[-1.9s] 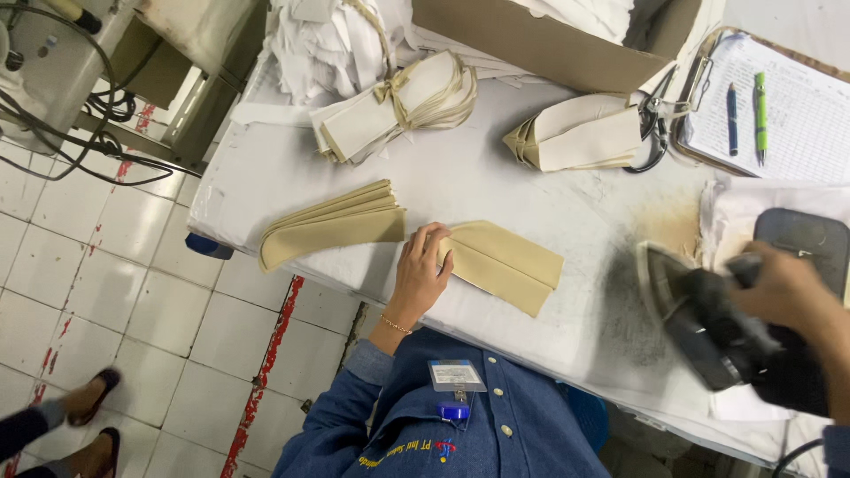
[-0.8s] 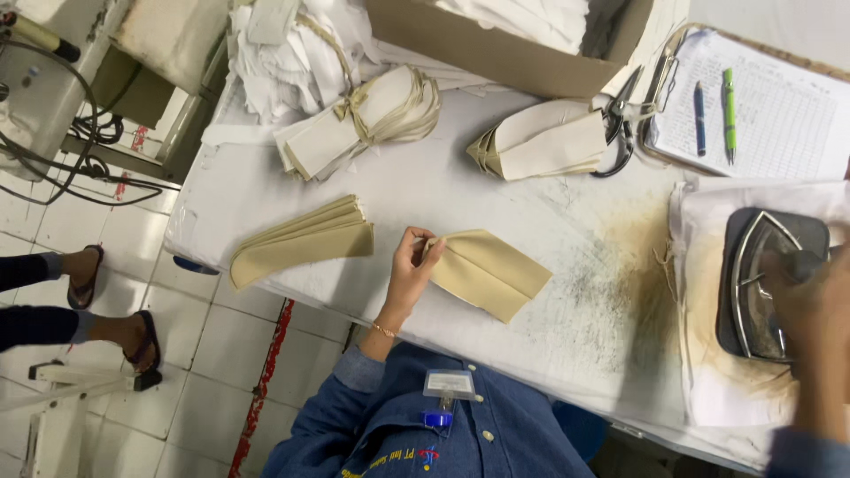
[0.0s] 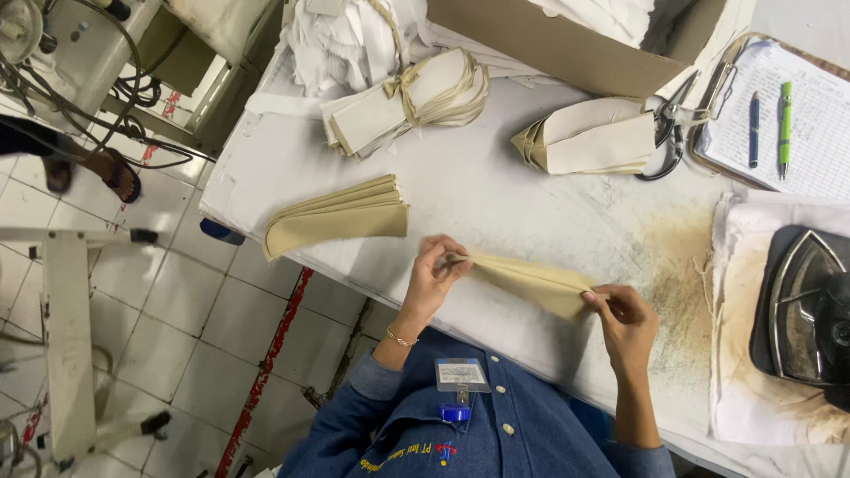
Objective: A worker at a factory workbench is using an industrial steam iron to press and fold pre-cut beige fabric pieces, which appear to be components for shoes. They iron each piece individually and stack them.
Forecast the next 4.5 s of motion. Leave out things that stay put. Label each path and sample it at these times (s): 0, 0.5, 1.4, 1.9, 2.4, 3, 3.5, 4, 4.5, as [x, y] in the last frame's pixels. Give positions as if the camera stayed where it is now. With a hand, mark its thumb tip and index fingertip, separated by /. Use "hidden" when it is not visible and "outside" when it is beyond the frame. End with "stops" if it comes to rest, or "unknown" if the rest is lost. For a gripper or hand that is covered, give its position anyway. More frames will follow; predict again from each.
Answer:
black steam iron: [815, 313] [815, 313] [815, 313] [815, 313] [836, 314] [588, 311] [468, 266] [480, 275] [611, 351]
beige fabric piece: [527, 283] [493, 278] [490, 281] [493, 283] [494, 280] [488, 279] [504, 298] [504, 298] [489, 277]
left hand: [471, 264]/[466, 258] [459, 271]/[481, 255] [482, 293]/[502, 282] [503, 314]/[531, 302] [511, 314]/[535, 301] [468, 301]/[483, 273] [387, 274]/[377, 255] [389, 278]/[382, 264] [437, 267]/[436, 253]
right hand: [584, 301]/[603, 287] [523, 310]/[519, 282] [542, 326]/[545, 297] [748, 335]/[741, 276] [841, 308]/[843, 331] [577, 325]/[595, 284] [449, 265]/[465, 229] [496, 276]/[479, 236] [632, 362]/[628, 314]

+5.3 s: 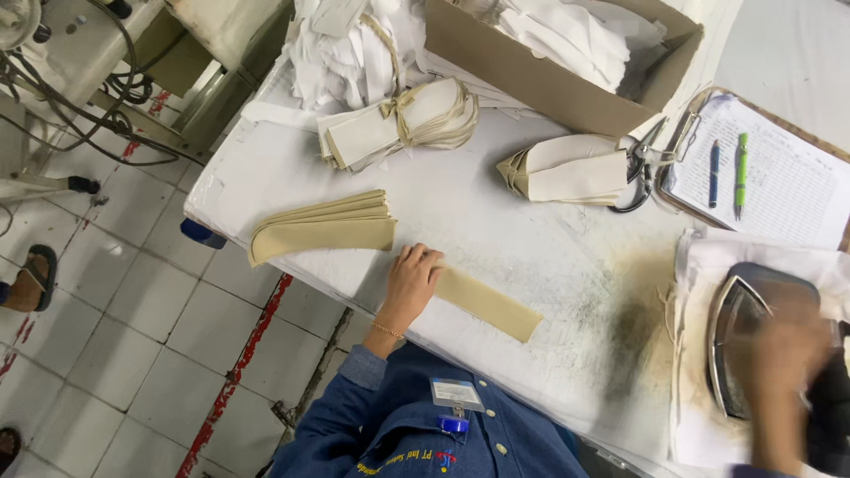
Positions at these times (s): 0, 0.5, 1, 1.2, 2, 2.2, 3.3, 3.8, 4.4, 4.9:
black steam iron: [768, 348] [727, 341] [727, 341] [727, 341] [727, 341] [762, 356] [534, 302] [521, 309] [615, 376] [777, 358]
beige fabric piece: [478, 300] [362, 257] [327, 242] stops
beige fabric piece: [571, 169] [571, 169] [571, 169] [574, 169] [495, 322] [478, 291] [479, 273] [479, 273] [489, 286] [494, 289]
left hand: [441, 273]/[441, 266] [311, 256]/[306, 247] [291, 256]/[260, 247] [338, 254]/[312, 236] [472, 303]/[466, 293] [460, 285]/[461, 250] [442, 286]/[438, 259] [422, 274]/[418, 247] [436, 275]/[431, 248] [453, 269]/[440, 263]
right hand: [780, 318]/[801, 309] [414, 257]/[420, 254] [540, 182]/[541, 171] [549, 175]/[549, 164] [618, 304]/[619, 279] [784, 301]/[818, 297] [511, 303]/[528, 280] [521, 330]/[500, 289] [629, 365]/[615, 345] [794, 341]/[809, 347]

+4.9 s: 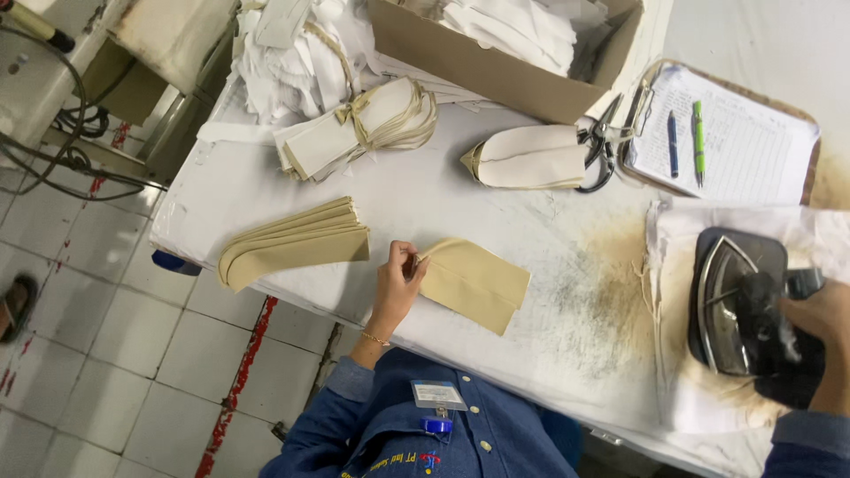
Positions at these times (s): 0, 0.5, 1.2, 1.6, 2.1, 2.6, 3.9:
black steam iron: [757, 316] [733, 312] stops
beige fabric piece: [471, 281] [515, 294] [489, 295] [462, 289] [453, 292] [461, 293] [451, 283]
left hand: [430, 266]/[417, 262] [450, 267]/[445, 263] [428, 282]/[429, 271] [406, 262]/[410, 237] [423, 294]/[437, 277] [430, 275]/[432, 266] [423, 291]/[442, 269]
right hand: [771, 298]/[786, 302] [558, 320]/[554, 307] [558, 318]/[570, 316] [520, 304]/[523, 298] [474, 340]/[477, 302] [513, 307]/[523, 301] [509, 319]/[494, 299]

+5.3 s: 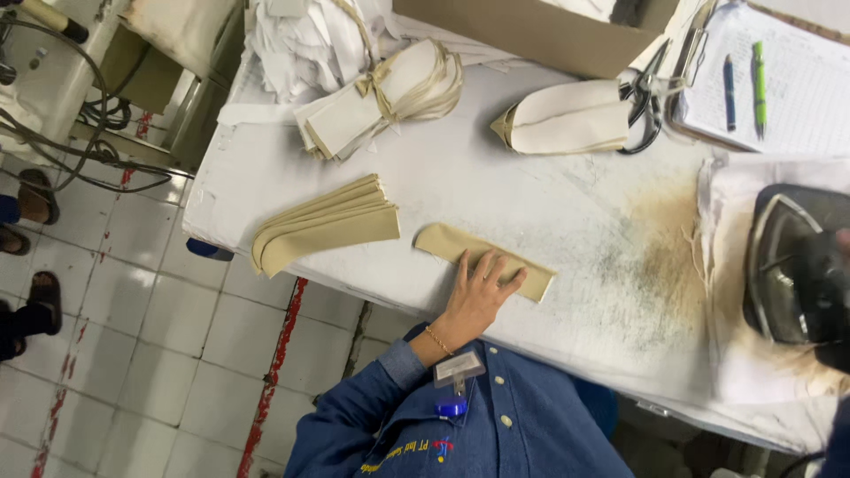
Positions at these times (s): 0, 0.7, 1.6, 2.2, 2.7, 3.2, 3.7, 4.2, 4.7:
black steam iron: [804, 276] [536, 267] [555, 283] [643, 351] [647, 359] [593, 309] [517, 257] [595, 313] [832, 294]
beige fabric piece: [485, 260] [466, 251] [475, 253] [446, 244] [446, 244] [446, 244] [446, 244] [446, 244] [478, 257]
left hand: [493, 294]/[524, 276] [437, 276]/[444, 261] [426, 250]/[433, 243] [584, 280]/[596, 283] [617, 319]/[631, 325] [650, 364]/[666, 375] [555, 331]/[575, 335] [472, 250]/[487, 247] [441, 233]/[443, 225]
right hand: [824, 290]/[827, 252] [512, 270]/[540, 247] [549, 294]/[555, 256] [597, 344]/[615, 315] [573, 335]/[587, 299] [523, 270]/[522, 265] [493, 250]/[474, 238] [584, 301]/[595, 267] [835, 276]/outside

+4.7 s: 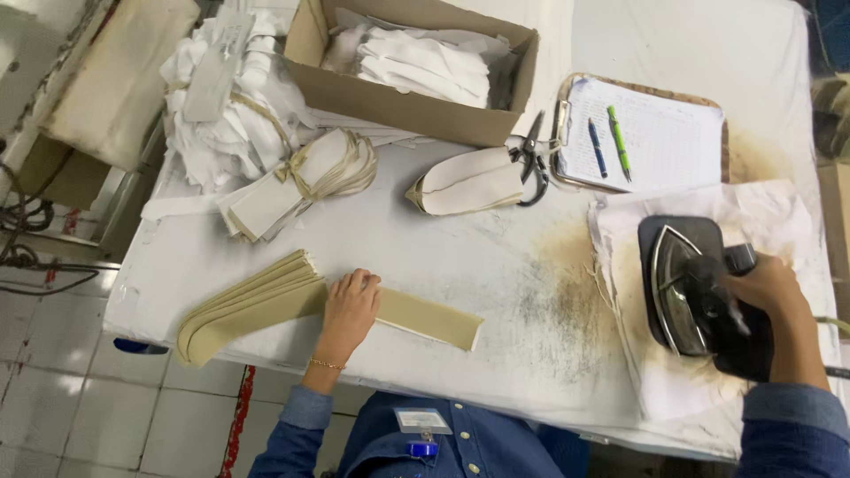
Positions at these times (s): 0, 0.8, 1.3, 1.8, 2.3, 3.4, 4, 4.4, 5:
black steam iron: [711, 299] [629, 301] [629, 301] [629, 301] [689, 306] [468, 318] [467, 322] [483, 339] [676, 339]
beige fabric piece: [418, 315] [291, 320] [266, 324] stops
beige fabric piece: [469, 181] [469, 181] [469, 181] [479, 251] [437, 339] [417, 317] [417, 317] [417, 317] [450, 321]
left hand: [377, 299]/[378, 291] [227, 344]/[221, 342] [248, 335]/[210, 339] [424, 315]/[429, 305] [426, 330]/[434, 306] [380, 316]/[367, 290] [380, 319]/[377, 304] [383, 319]/[379, 306] [407, 316]/[399, 306]
right hand: [714, 282]/[736, 267] [343, 304]/[336, 291] [453, 199]/[443, 190] [489, 252]/[474, 244] [711, 253]/[707, 276] [450, 328]/[461, 291] [472, 337]/[458, 299] [491, 355]/[472, 316] [671, 318]/[693, 308]

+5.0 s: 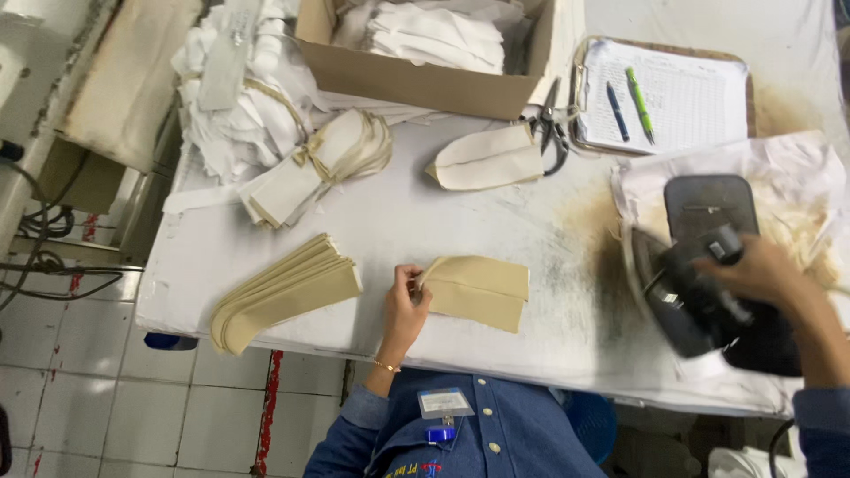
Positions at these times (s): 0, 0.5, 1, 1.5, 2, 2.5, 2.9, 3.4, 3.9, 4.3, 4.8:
black steam iron: [704, 295] [735, 262] [701, 257] [701, 257] [701, 257] [701, 257] [701, 257] [701, 257] [722, 252] [643, 301] [479, 291]
beige fabric piece: [474, 289] [498, 287] [499, 299] [482, 295] [465, 305] [454, 303] [459, 300] [456, 300] [458, 300] [457, 303] [421, 293]
left hand: [429, 291]/[421, 281] [452, 276]/[448, 275] [434, 282]/[437, 282] [409, 296]/[401, 279] [416, 285]/[404, 279] [433, 317]/[434, 289] [440, 319]/[448, 288] [493, 343]/[504, 321] [499, 344]/[507, 321] [500, 350]/[507, 320] [409, 311]/[398, 291]
right hand: [697, 274]/[719, 263] [740, 236]/[779, 225] [549, 318]/[540, 305] [552, 311]/[574, 275] [516, 306]/[520, 302] [487, 352]/[484, 307] [507, 339]/[500, 307] [544, 325]/[534, 305] [741, 213]/[767, 242] [654, 301]/[664, 270] [467, 296]/[481, 259]

